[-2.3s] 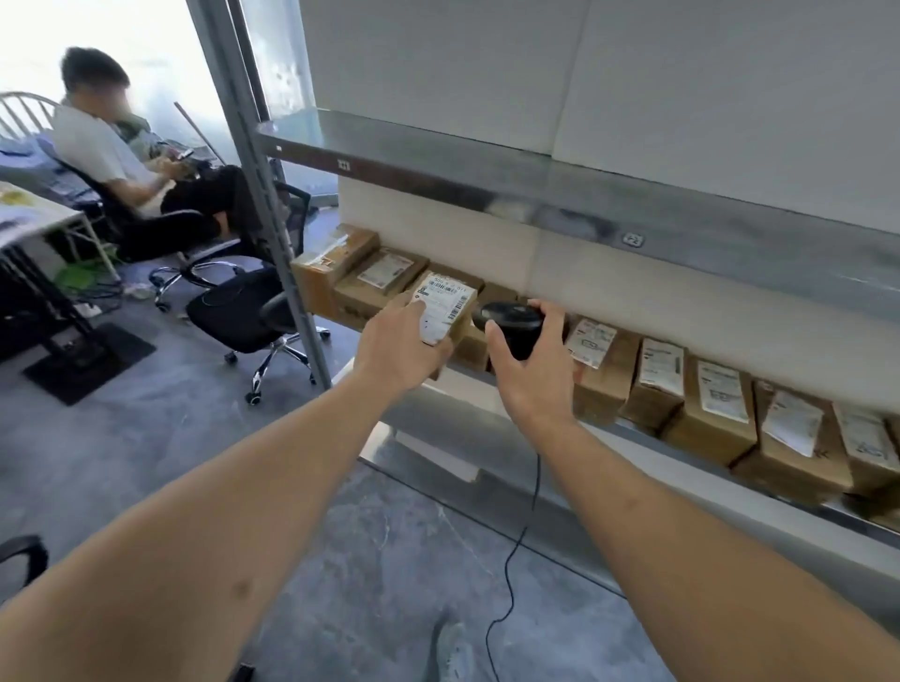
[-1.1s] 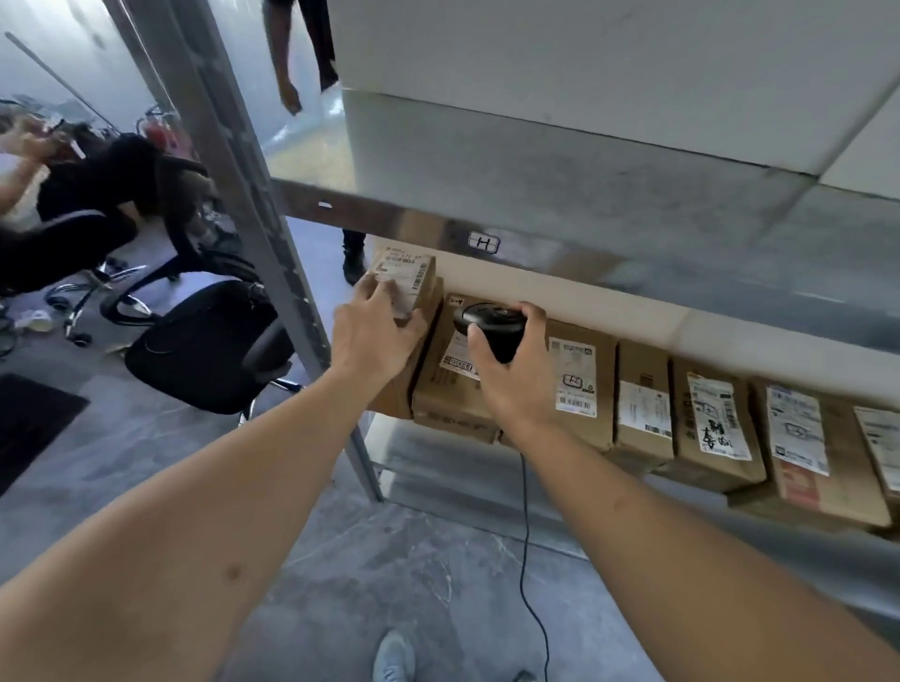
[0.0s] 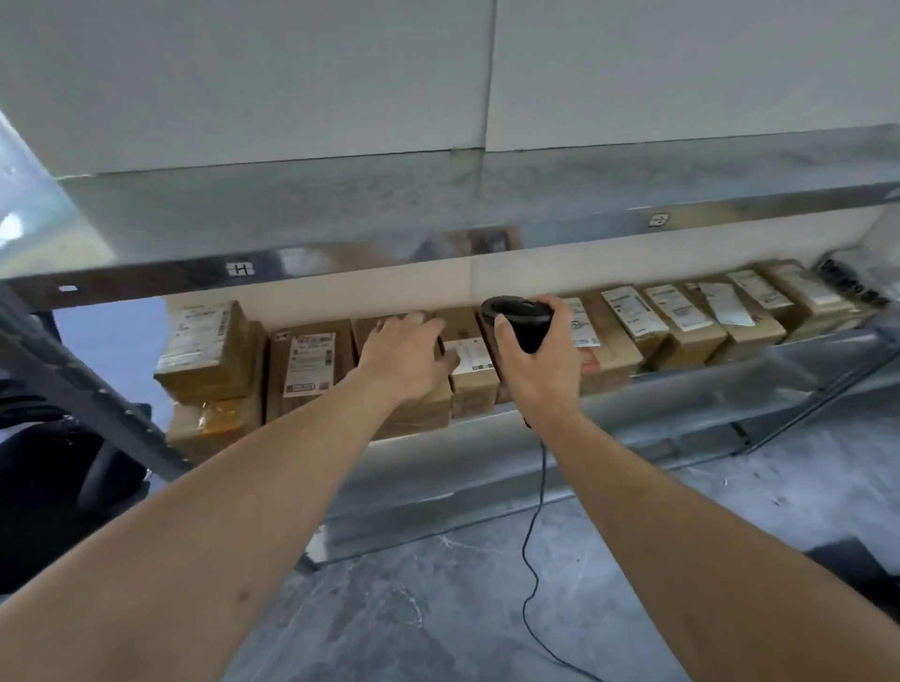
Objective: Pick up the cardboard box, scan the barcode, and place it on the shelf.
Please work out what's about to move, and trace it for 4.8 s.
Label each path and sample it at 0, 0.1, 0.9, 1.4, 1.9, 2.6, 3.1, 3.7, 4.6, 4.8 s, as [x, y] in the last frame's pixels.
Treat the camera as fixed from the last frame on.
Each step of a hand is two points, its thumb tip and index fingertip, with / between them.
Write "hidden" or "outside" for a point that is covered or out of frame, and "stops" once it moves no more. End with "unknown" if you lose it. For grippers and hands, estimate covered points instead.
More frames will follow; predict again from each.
black corded barcode scanner: [517, 319] [562, 322] outside outside outside outside outside outside outside outside
left hand: [458, 351]/[441, 327] [496, 350]/[478, 328] outside outside outside outside outside outside outside outside
right hand: [503, 319]/[538, 299] [546, 319]/[579, 303] outside outside outside outside outside outside outside outside

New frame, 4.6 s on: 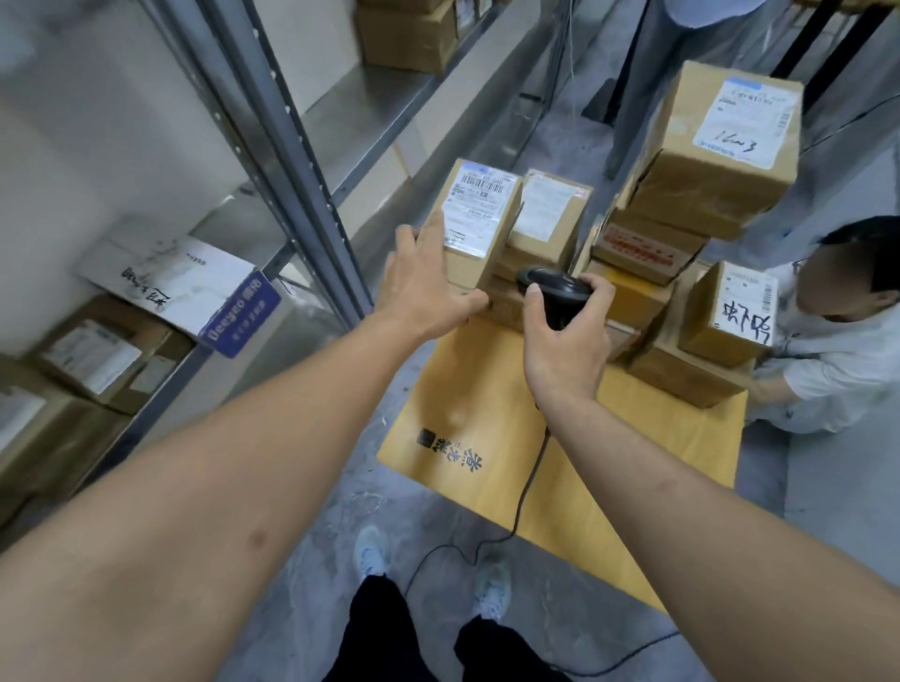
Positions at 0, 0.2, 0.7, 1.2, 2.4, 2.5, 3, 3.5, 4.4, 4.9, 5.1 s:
black corded barcode scanner: [555, 294] [531, 326] [488, 391] [467, 410] [417, 417] [403, 416] [331, 429] [133, 570] hidden hidden hidden
narrow cardboard box with blue-topped label: [471, 222] [450, 271] [428, 372] [410, 421] [374, 448] [355, 441] [263, 452] [23, 618] hidden hidden hidden
left hand: [481, 295]/[440, 213] [456, 348]/[410, 261] [426, 445]/[385, 359] [421, 496]/[375, 399] [374, 487]/[338, 402] [363, 484]/[318, 395] [298, 500]/[215, 383] [131, 604]/outside unknown
right hand: [541, 288]/[581, 278] [516, 322]/[553, 309] [473, 387]/[510, 372] [450, 407]/[488, 393] [400, 419]/[437, 400] [386, 420]/[424, 398] [307, 433]/[350, 401] [83, 610]/[149, 502] unknown

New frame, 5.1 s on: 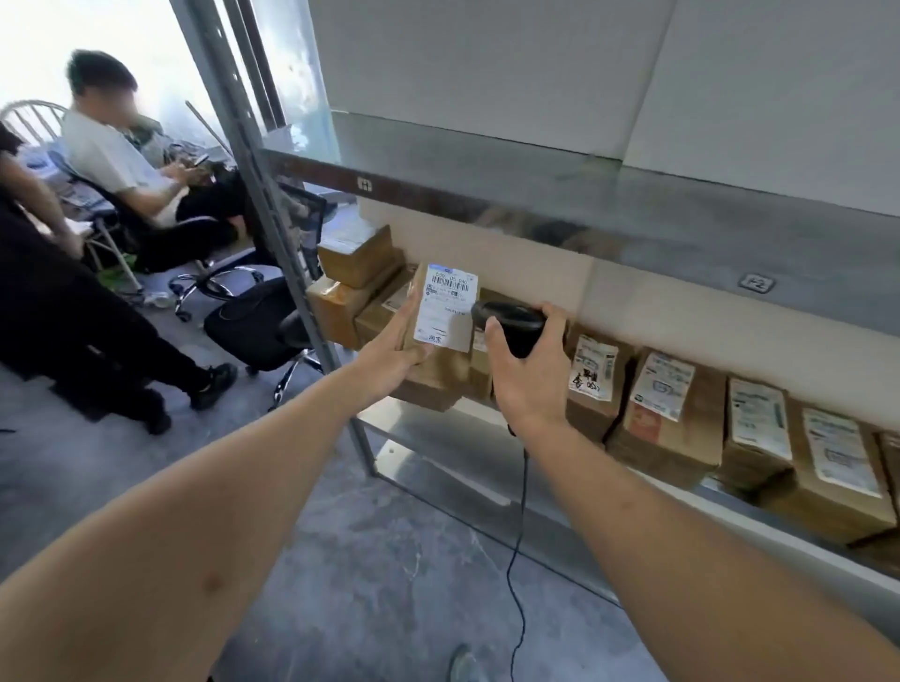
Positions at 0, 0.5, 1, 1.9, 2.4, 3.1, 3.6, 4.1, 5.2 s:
black corded barcode scanner: [510, 325] [455, 277] [452, 273] [698, 427] outside hidden hidden hidden hidden
narrow cardboard box with blue-topped label: [440, 332] [404, 258] [398, 251] [402, 264] hidden hidden hidden hidden hidden
left hand: [429, 348]/[422, 288] [401, 283]/[397, 246] [401, 274]/[421, 257] [625, 405]/[641, 380] outside outside unknown
right hand: [495, 320]/[532, 304] [438, 275]/[472, 263] [439, 265]/[474, 263] [681, 409]/[737, 430] outside unknown

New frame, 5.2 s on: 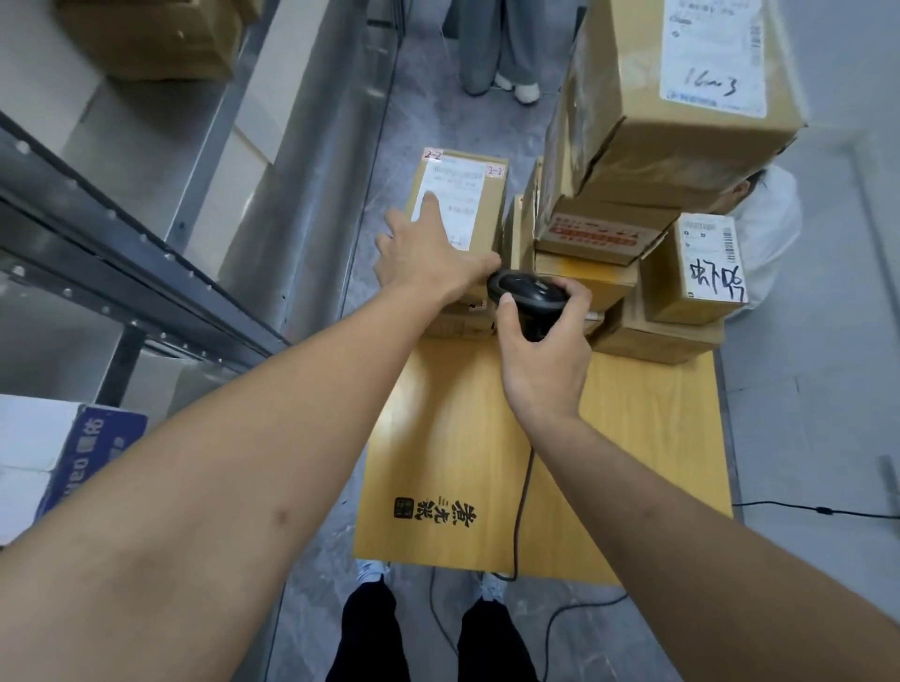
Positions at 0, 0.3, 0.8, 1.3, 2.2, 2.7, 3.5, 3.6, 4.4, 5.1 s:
black corded barcode scanner: [529, 300] [528, 306] [509, 340] [462, 416] [449, 501] [423, 532] outside outside hidden hidden
cardboard box with red-marked corner stickers: [456, 215] [448, 238] [413, 301] [377, 410] [387, 511] [382, 521] [210, 557] [185, 583] hidden hidden
left hand: [499, 259]/[435, 211] [470, 302]/[409, 224] [433, 384]/[345, 276] [407, 494]/[305, 401] [390, 569]/[305, 504] [369, 592]/[302, 529] outside outside unknown
right hand: [511, 297]/[551, 278] [510, 303]/[553, 283] [490, 339]/[532, 313] [442, 418]/[484, 388] [431, 509]/[471, 479] [403, 539]/[446, 504] outside outside unknown

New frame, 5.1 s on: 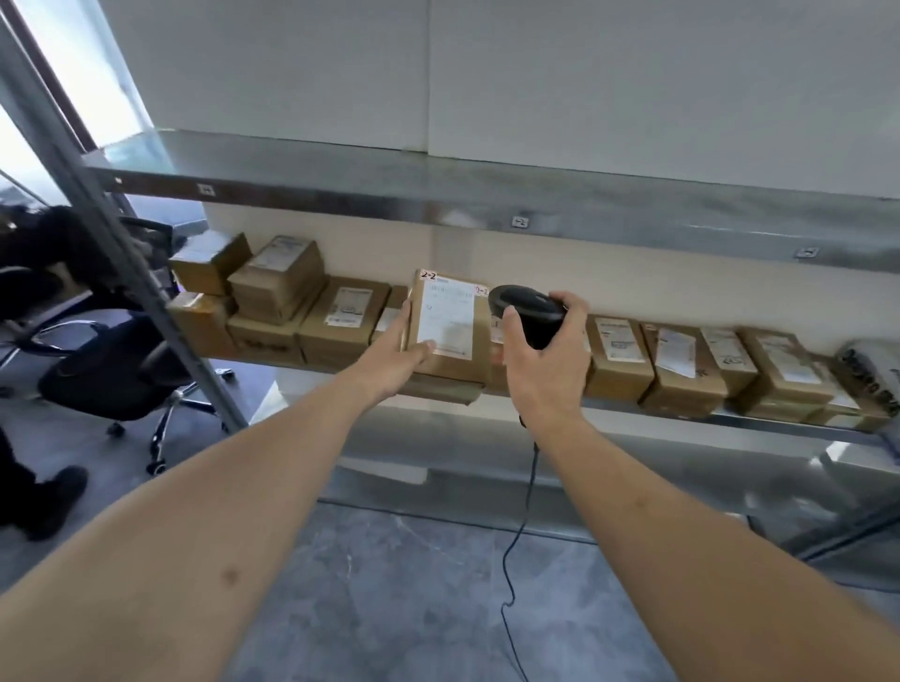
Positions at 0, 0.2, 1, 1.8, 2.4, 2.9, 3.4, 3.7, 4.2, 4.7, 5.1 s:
black corded barcode scanner: [527, 311] [455, 292] [395, 266] [408, 269] [521, 326] [813, 476] outside outside outside outside outside
cardboard box with red-marked corner stickers: [450, 330] [396, 318] [355, 298] [342, 287] [342, 287] [342, 287] hidden hidden hidden hidden hidden
left hand: [434, 339]/[412, 293] [376, 322]/[354, 282] [330, 284]/[325, 252] [368, 300]/[366, 269] [457, 332]/[470, 309] [694, 437]/[690, 416] outside outside outside outside outside
right hand: [509, 309]/[547, 291] [439, 291]/[472, 274] [381, 263]/[409, 253] [394, 261]/[426, 256] [505, 312]/[547, 321] [797, 455]/[871, 480] outside outside outside outside outside

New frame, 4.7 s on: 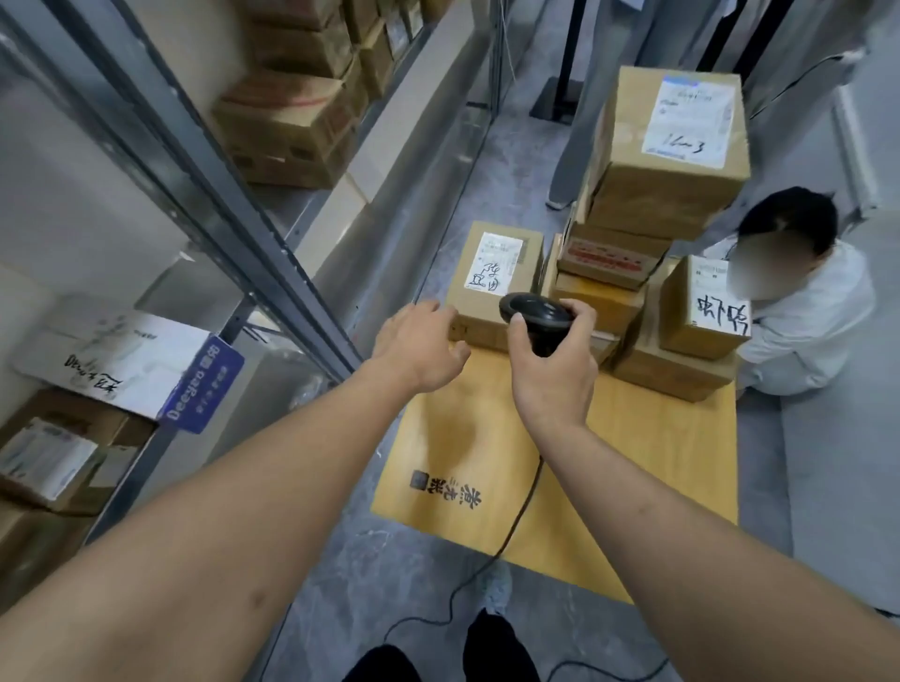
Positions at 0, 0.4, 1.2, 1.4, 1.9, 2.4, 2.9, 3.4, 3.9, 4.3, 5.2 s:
black corded barcode scanner: [539, 319] [548, 300] [547, 312] [545, 317] [501, 341] [487, 357] [474, 366] [444, 377] [418, 384] [379, 461] hidden
wide cardboard box with handwritten label: [495, 280] [495, 280] [492, 278] [485, 289] [458, 356] [440, 377] [435, 392] [414, 368] [386, 358] [318, 400] outside
left hand: [466, 342]/[450, 318] [497, 314]/[476, 290] [527, 321]/[465, 272] [513, 342]/[457, 282] [462, 411]/[423, 338] [437, 414]/[379, 345] [415, 438]/[380, 373] [381, 429]/[344, 349] [350, 440]/[291, 341] [332, 533]/[180, 456] unknown
right hand: [521, 315]/[558, 302] [533, 299]/[564, 283] [531, 310]/[567, 296] [531, 314]/[564, 301] [488, 336]/[521, 327] [475, 352]/[507, 344] [461, 364]/[494, 355] [427, 376]/[467, 368] [397, 385]/[443, 367] [348, 480]/[397, 430] unknown

